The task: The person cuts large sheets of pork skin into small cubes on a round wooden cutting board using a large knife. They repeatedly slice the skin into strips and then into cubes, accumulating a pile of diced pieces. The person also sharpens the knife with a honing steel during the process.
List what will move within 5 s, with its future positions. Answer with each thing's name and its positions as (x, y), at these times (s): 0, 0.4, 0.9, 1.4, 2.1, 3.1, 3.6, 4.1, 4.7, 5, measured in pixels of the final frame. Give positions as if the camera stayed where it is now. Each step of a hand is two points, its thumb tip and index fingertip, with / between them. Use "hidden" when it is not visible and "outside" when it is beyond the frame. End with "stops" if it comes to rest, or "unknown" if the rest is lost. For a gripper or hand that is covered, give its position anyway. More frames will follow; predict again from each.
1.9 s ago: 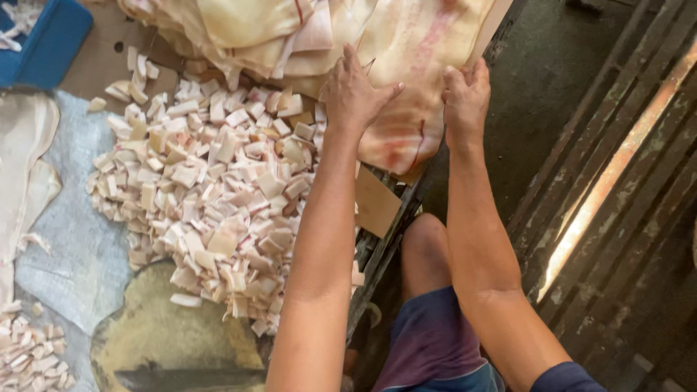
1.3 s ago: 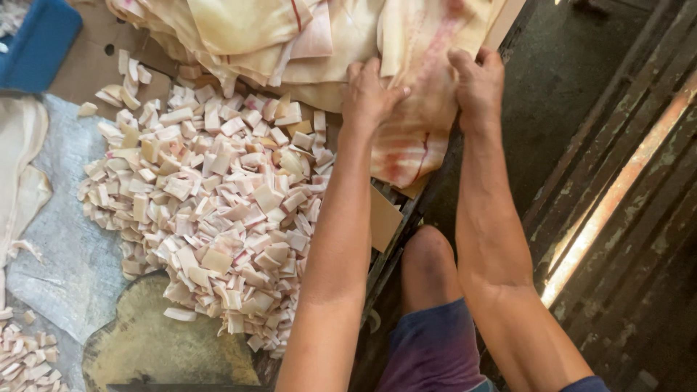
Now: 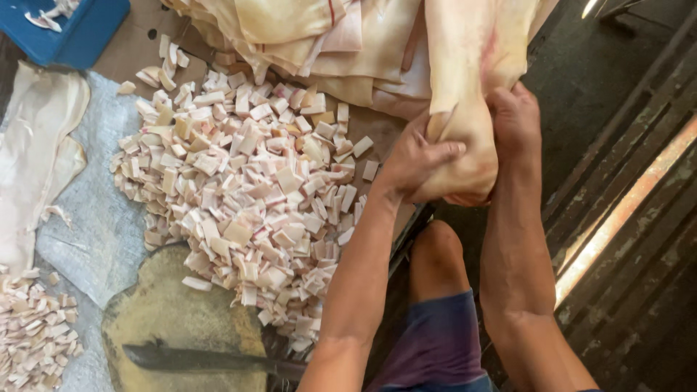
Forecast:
large pork skin sheet with red marks: (468, 93) (426, 154) (378, 363) outside stops
large knife with dark handle: (223, 362) (223, 362) (223, 362) (223, 362) (223, 362) (222, 357) outside outside outside (189, 306)
left hand: (464, 143)/(465, 106) (424, 243)/(423, 203) outside outside outside outside outside outside outside outside
right hand: (488, 95)/(480, 70) (436, 145)/(427, 118) (367, 277)/(357, 248) outside outside outside outside outside outside (339, 382)/(347, 378)

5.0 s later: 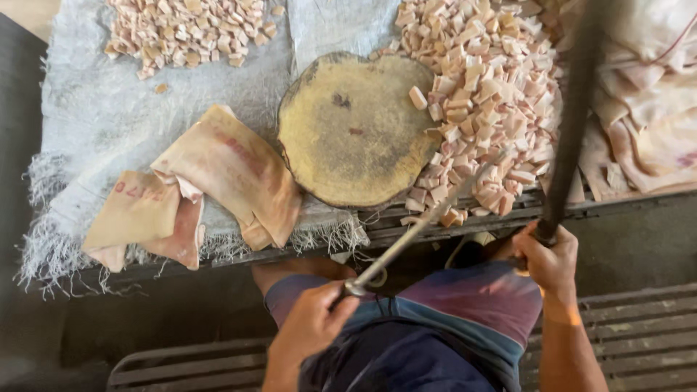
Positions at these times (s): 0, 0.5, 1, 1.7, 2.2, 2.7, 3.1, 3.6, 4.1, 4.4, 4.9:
large knife with dark handle: (574, 120) (396, 209) (568, 229) (327, 225) (552, 182) (371, 220) (550, 152) (455, 172) (396, 199) (541, 129) (541, 127)
honing steel with black and red handle: (412, 234) (428, 182) (405, 230) (402, 184) (428, 190) (380, 167) (375, 192) (406, 141) (393, 153) (428, 172) (421, 171)
left hand: (356, 300)/(356, 289) (362, 252)/(356, 248) (350, 291)/(345, 289) (367, 248)/(363, 255) (372, 262)/(375, 251) (349, 241)/(349, 245) (333, 270)/(338, 263) (352, 228)/(348, 232) (350, 233)/(349, 236) (372, 249)/(374, 246) (363, 253)/(361, 254)
right hand: (520, 237)/(521, 241) (424, 303)/(430, 302) (545, 222)/(552, 222) (411, 260)/(416, 249) (517, 196)/(519, 200) (414, 260)/(418, 254) (510, 198)/(510, 202) (436, 281)/(439, 280) (422, 283)/(422, 283) (456, 191)/(460, 194) (451, 204)/(452, 203)

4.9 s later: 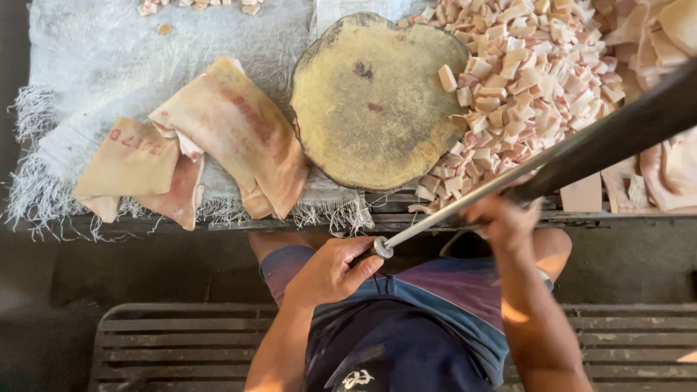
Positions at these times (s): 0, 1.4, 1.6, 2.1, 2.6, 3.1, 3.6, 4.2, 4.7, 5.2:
large pork skin sheet with red marks: (237, 131) (237, 131) (237, 131) (237, 131) (243, 120) (237, 123) (238, 117) (307, 83) (321, 105) (331, 116)
large knife with dark handle: (604, 142) (581, 174) (537, 154) (368, 137) (383, 154) (385, 155) (392, 159) (423, 145) (438, 123) (435, 94)
honing steel with black and red handle: (474, 197) (398, 180) (429, 188) (218, 135) (221, 123) (221, 123) (221, 123) (221, 123) (221, 123) hidden
left hand: (380, 261)/(377, 260) (345, 260)/(350, 253) (371, 253)/(375, 239) (256, 176)/(254, 176) (325, 175)/(293, 149) (265, 161)/(264, 160) (197, 99)/(203, 104) (318, 2)/outside (375, 37)/(379, 21) (388, 107)/(374, 88)
right hand: (479, 212)/(481, 211) (524, 203)/(527, 205) (478, 181)/(477, 196) (384, 233)/(390, 236) (390, 239)/(394, 242) (392, 238)/(396, 242) (397, 239)/(400, 242) (406, 230)/(408, 233) (412, 215)/(413, 214) (426, 142)/(423, 149)

